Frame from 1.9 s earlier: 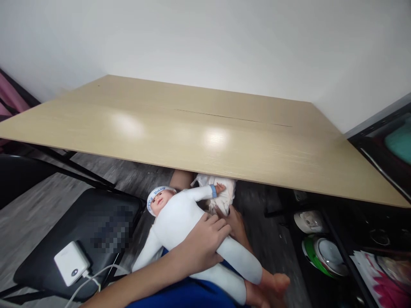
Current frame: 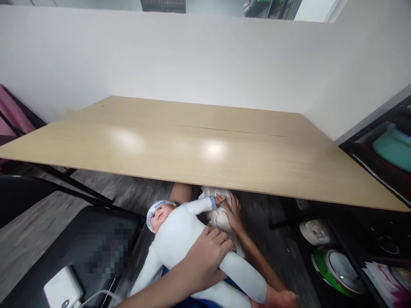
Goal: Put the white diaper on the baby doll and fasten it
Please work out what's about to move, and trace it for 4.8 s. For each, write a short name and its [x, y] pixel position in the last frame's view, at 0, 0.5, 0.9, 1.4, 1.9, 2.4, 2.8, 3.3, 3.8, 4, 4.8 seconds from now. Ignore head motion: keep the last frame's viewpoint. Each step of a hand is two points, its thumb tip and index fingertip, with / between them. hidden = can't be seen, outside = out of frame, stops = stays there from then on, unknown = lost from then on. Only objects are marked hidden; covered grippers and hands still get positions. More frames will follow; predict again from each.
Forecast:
baby doll in white outfit: [189, 244] [189, 244] [188, 244] [176, 251] [216, 231] [217, 200] [215, 182] [215, 155] [215, 141] [216, 136] [218, 129]
white diaper: [222, 218] [223, 218] [218, 210] stops
left hand: [226, 268]/[232, 251] [227, 267]/[230, 252] [227, 270]/[232, 256] [214, 295]/[229, 275] [178, 218]/[162, 191] [187, 176]/[186, 173] [189, 166]/[182, 162] [195, 149]/[187, 147] [198, 135]/[192, 132] [199, 131]/[191, 129] [197, 128]/[190, 121]
right hand: [224, 200]/[227, 191] [241, 201]/[232, 204] [206, 213]/[198, 201] [184, 216]/[183, 213] [232, 203]/[222, 188] [246, 177]/[249, 181] [245, 172]/[245, 172] [237, 153]/[241, 155] [235, 139]/[237, 137] [235, 136]/[238, 135] [235, 132]/[241, 129]

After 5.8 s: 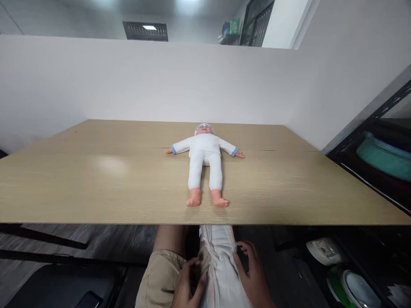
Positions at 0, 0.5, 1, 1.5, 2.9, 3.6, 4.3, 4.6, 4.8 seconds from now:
baby doll in white outfit: [205, 148] [205, 148] [205, 148] [205, 148] [205, 148] [205, 148] [205, 148] [204, 145] [203, 138]
white diaper: [222, 267] [224, 269] [220, 270] [219, 281] [214, 289] [206, 249] [206, 240] [206, 234] [204, 230]
left hand: [204, 276]/[200, 262] [227, 270]/[225, 258] outside/[214, 269] [204, 277]/[205, 266] [204, 280]/[204, 268] [185, 199]/[199, 189] [213, 191]/[221, 192] [216, 171]/[224, 167] [220, 166]/[225, 158]
right hand: [238, 253]/[237, 245] [234, 267]/[234, 258] [240, 279]/[244, 254] [228, 251]/[238, 241] [195, 241]/[196, 218] [196, 241]/[193, 216] [195, 243]/[193, 213] [198, 227]/[192, 204] [197, 223]/[191, 201]

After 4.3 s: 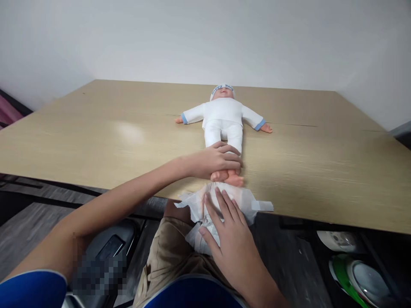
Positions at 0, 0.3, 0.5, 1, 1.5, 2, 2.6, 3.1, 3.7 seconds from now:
baby doll in white outfit: [223, 117] [223, 110] [222, 100] [244, 96] [244, 96] [243, 97] [217, 104] [221, 115] [220, 117]
white diaper: [215, 218] [215, 211] [213, 206] [215, 201] [217, 175] [217, 166] [217, 152] stops
left hand: [229, 171]/[239, 173] [239, 149]/[251, 145] [246, 142]/[255, 130] [252, 111]/[256, 95] [247, 112]/[254, 92] [247, 109]/[252, 93] [240, 144]/[247, 128] [198, 161]/[206, 152] [189, 161]/[203, 160]
right hand: [203, 223]/[204, 193] [208, 208]/[202, 183] [207, 203]/[201, 179] [208, 190]/[201, 173] [209, 147]/[208, 137] unknown

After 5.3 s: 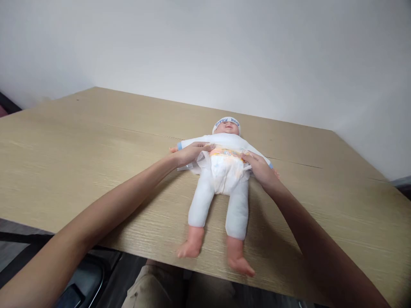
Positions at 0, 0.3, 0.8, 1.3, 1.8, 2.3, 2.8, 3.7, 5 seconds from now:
white diaper: [226, 169] [227, 174] [227, 180] [228, 178] [227, 178] [227, 178] [229, 177] [219, 173] [225, 176]
left hand: [218, 144]/[212, 154] [214, 140]/[210, 145] [256, 171]/[249, 166] [250, 178]/[248, 163] [250, 177]/[248, 162] [248, 177]/[252, 151] [202, 165]/[212, 155] [191, 160]/[179, 166] [213, 151]/[209, 150]
right hand: [239, 149]/[239, 158] [253, 155]/[253, 164] [251, 176]/[259, 179] [257, 173]/[268, 183] [260, 168]/[267, 179] [245, 161]/[245, 163] [249, 173]/[240, 159] [209, 160]/[211, 153] [217, 150]/[212, 143]

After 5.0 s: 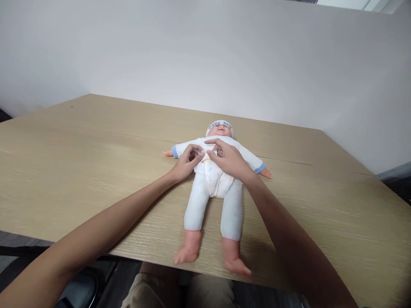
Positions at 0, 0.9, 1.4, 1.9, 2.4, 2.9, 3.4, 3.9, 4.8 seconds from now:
left hand: [206, 152]/[202, 151] [207, 198]/[205, 199] [216, 185]/[205, 184] [212, 182]/[208, 181] [211, 182]/[206, 182] [214, 183]/[206, 172] [214, 179]/[209, 171] [212, 178]/[209, 172] [212, 180]/[206, 173]
right hand: [210, 150]/[205, 144] [220, 211]/[218, 207] [221, 185]/[223, 187] [220, 189]/[220, 186] [219, 188]/[223, 184] [224, 188]/[225, 180] [221, 188]/[220, 182] [219, 190]/[221, 182] [227, 182]/[231, 183]

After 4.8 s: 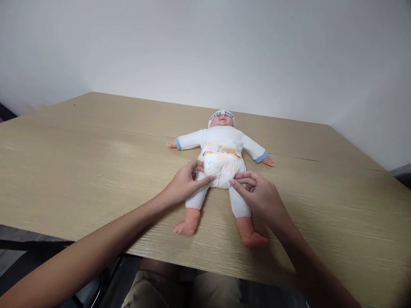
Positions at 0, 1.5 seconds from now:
left hand: [215, 176]/[208, 169] [206, 166]/[204, 164]
right hand: [231, 179]/[235, 179] [248, 166]/[249, 171]

